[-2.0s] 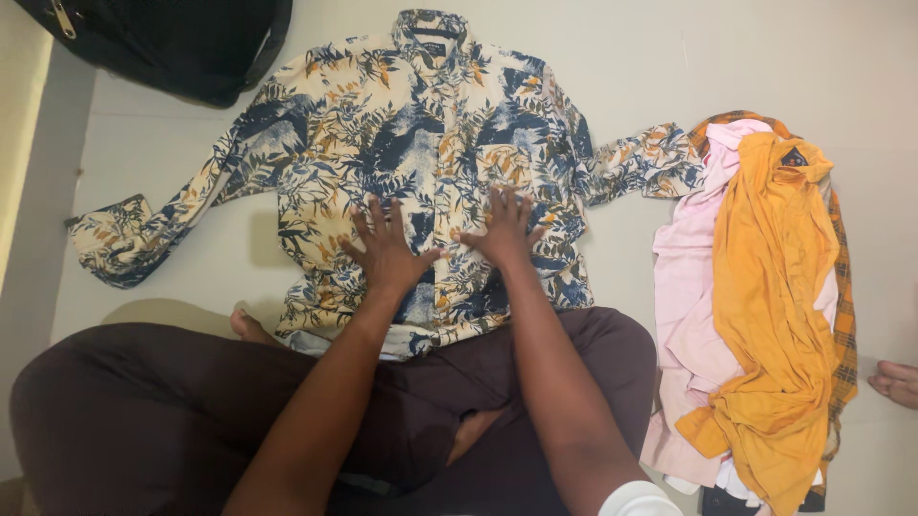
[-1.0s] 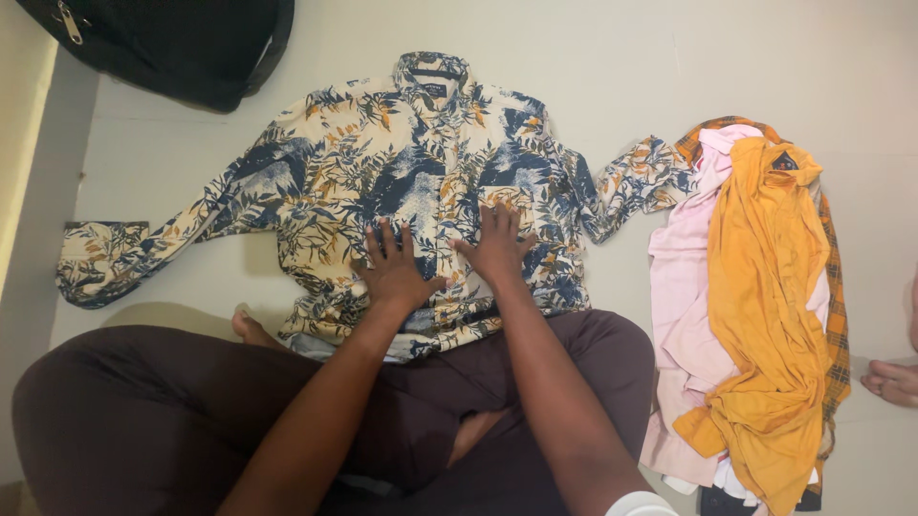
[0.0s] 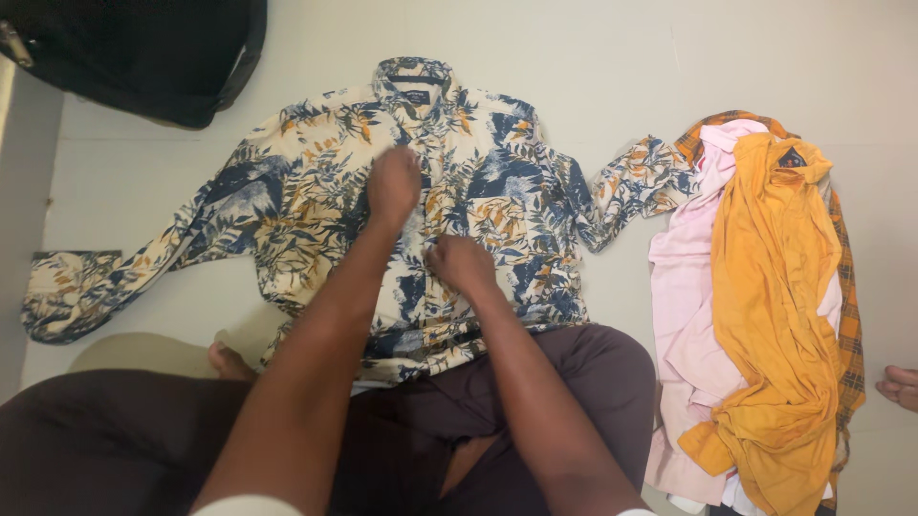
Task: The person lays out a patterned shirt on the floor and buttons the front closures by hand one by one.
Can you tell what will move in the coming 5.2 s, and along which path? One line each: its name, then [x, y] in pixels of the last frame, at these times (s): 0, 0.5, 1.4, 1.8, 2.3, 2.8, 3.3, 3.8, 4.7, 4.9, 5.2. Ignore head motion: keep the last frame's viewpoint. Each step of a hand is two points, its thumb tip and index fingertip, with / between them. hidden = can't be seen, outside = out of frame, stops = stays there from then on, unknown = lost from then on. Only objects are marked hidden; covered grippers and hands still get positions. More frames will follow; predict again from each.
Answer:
left hand: [416, 162]/[413, 159] [420, 107]/[414, 107] [427, 323]/[399, 257] [414, 251]/[419, 241] [421, 262]/[424, 255] [432, 282]/[435, 264] [430, 272]/[434, 267] [434, 271]/[435, 268] [433, 267]/[428, 265] [426, 266]/[419, 256] [428, 269]/[422, 255]
right hand: [425, 254]/[442, 260] [420, 248]/[443, 249] [447, 252]/[453, 256] [435, 259]/[447, 261] [434, 279]/[444, 261] [439, 285]/[457, 276] [450, 270]/[451, 271] [453, 270]/[453, 260] [440, 268]/[441, 279] stops

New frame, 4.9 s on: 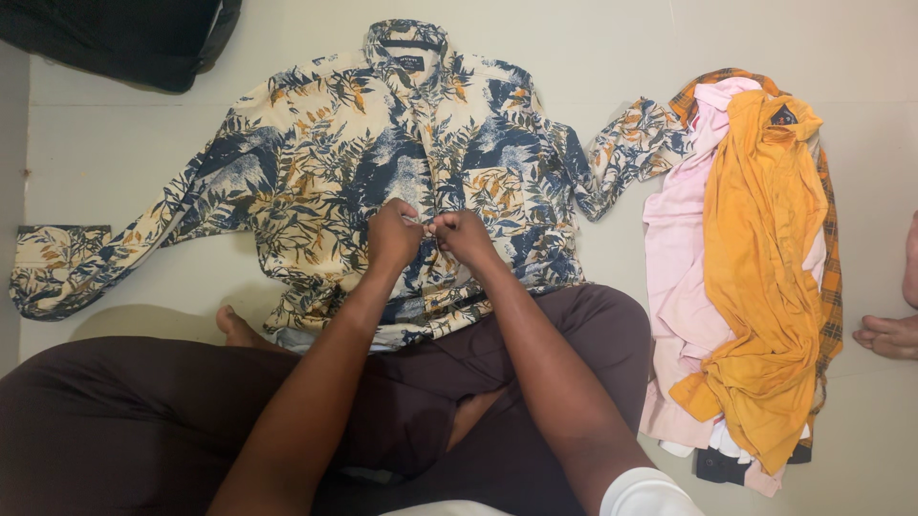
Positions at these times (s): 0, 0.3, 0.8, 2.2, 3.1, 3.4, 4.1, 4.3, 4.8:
left hand: [419, 226]/[412, 217] [422, 231]/[415, 217] [421, 232]/[423, 224] stops
right hand: [431, 227]/[433, 237] [430, 230]/[431, 234] [437, 232]/[435, 218] [433, 228]/[435, 216] [437, 229]/[436, 212] [438, 226]/[443, 214] [438, 232]/[444, 224] stops

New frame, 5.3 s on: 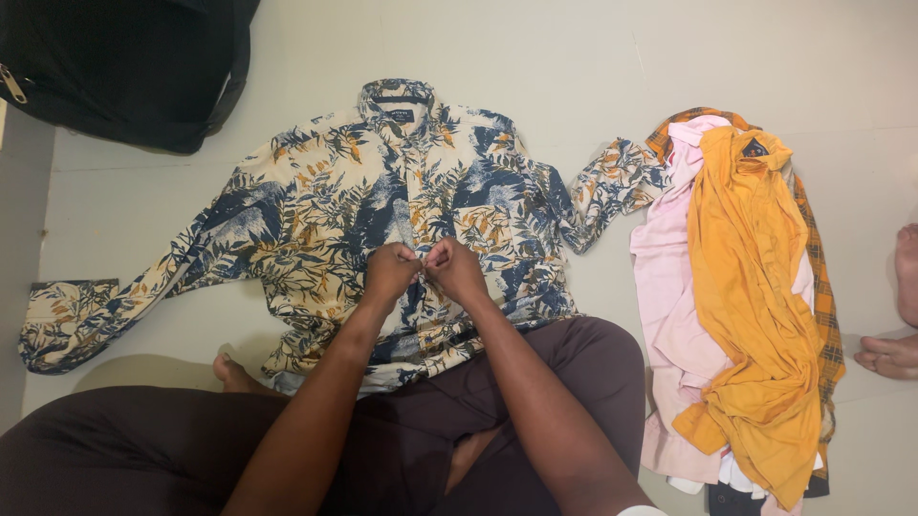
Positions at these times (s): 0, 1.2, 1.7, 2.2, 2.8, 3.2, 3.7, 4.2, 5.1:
cream and blue leaf-patterned shirt: [409, 232] [407, 232] [409, 231] [407, 231] [407, 229] [407, 230] [408, 234] [410, 235] [416, 257]
left hand: [421, 263]/[417, 264] [416, 262]/[412, 263] [420, 261]/[416, 261] [420, 267]/[415, 260] [418, 271]/[414, 261] [416, 270]/[410, 266] [424, 275]/[391, 253] [430, 286]/[367, 226] [414, 286]/[385, 240]
right hand: [425, 269]/[432, 263] [426, 270]/[425, 264] [429, 275]/[429, 265] [429, 270]/[429, 265] [430, 270]/[428, 265] [428, 270]/[429, 261] [455, 277]/[483, 228] [437, 278]/[483, 216] [452, 258]/[463, 232]

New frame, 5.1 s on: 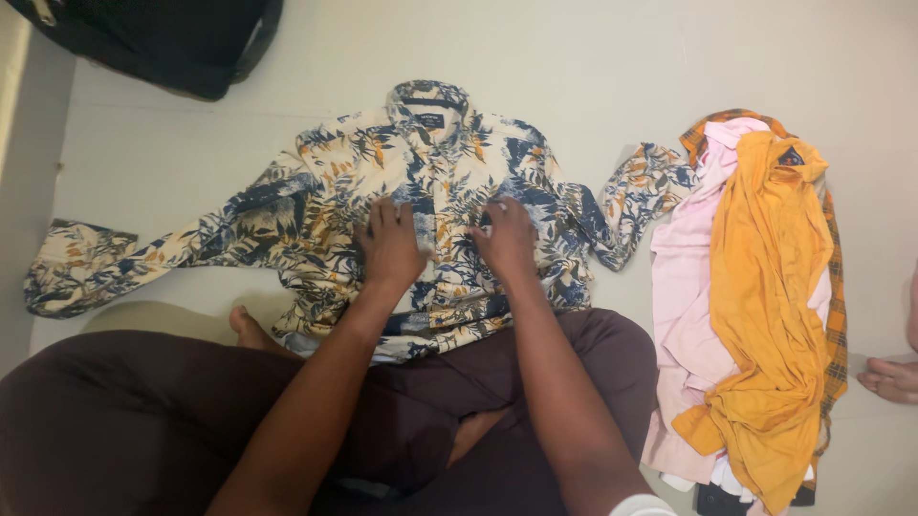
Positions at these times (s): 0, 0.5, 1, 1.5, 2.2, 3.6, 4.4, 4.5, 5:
left hand: [429, 255]/[404, 205] [419, 224]/[419, 191] [422, 232]/[426, 228] [422, 234]/[427, 233] [422, 227]/[415, 218] [428, 228]/[430, 221] stops
right hand: [470, 231]/[484, 206] [430, 230]/[445, 216] [443, 230]/[447, 219] [447, 229]/[442, 226] [433, 231]/[434, 232] [444, 227]/[449, 215] stops

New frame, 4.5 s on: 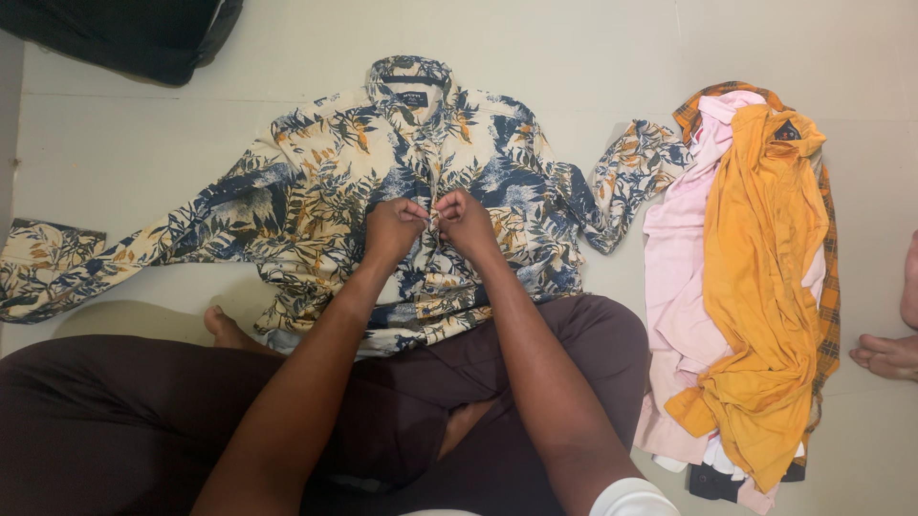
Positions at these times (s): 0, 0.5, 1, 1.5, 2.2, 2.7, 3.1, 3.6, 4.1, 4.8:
cream and blue leaf-patterned shirt: [420, 211] [420, 213] [418, 211] [415, 211] [417, 211] [418, 210] [418, 211] [419, 213] [418, 229] [407, 228]
left hand: [424, 224]/[424, 217] [424, 223]/[423, 219] [421, 220]/[423, 215] [422, 217]/[419, 215] [422, 217]/[418, 215] [422, 220]/[418, 213] [422, 222]/[418, 213] [418, 223]/[412, 219] [431, 258]/[374, 200] [415, 225]/[393, 187]
right hand: [436, 222]/[438, 209] [437, 217]/[438, 208] [435, 224]/[435, 210] [431, 224]/[436, 210] [430, 229]/[432, 219] [432, 229]/[434, 220] [433, 228]/[435, 219] [444, 221]/[438, 213] [443, 256]/[488, 196] [416, 209]/[419, 188]

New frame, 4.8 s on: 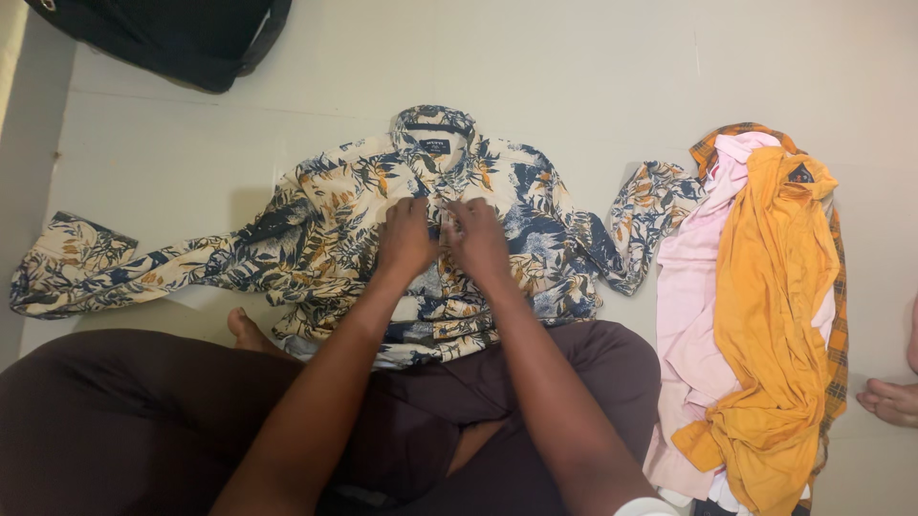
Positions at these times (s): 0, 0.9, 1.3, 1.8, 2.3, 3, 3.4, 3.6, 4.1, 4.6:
left hand: [442, 244]/[422, 205] [440, 220]/[439, 213] [439, 215]/[436, 212] [439, 213]/[427, 200] [435, 214]/[435, 207] stops
right hand: [446, 228]/[449, 208] [452, 215]/[463, 209] [458, 213]/[455, 210] [446, 213]/[445, 213] [471, 207]/[468, 201] [451, 213]/[452, 201] [448, 215]/[450, 203] [448, 217]/[450, 202] [455, 210]/[449, 197] [445, 211]/[451, 198]

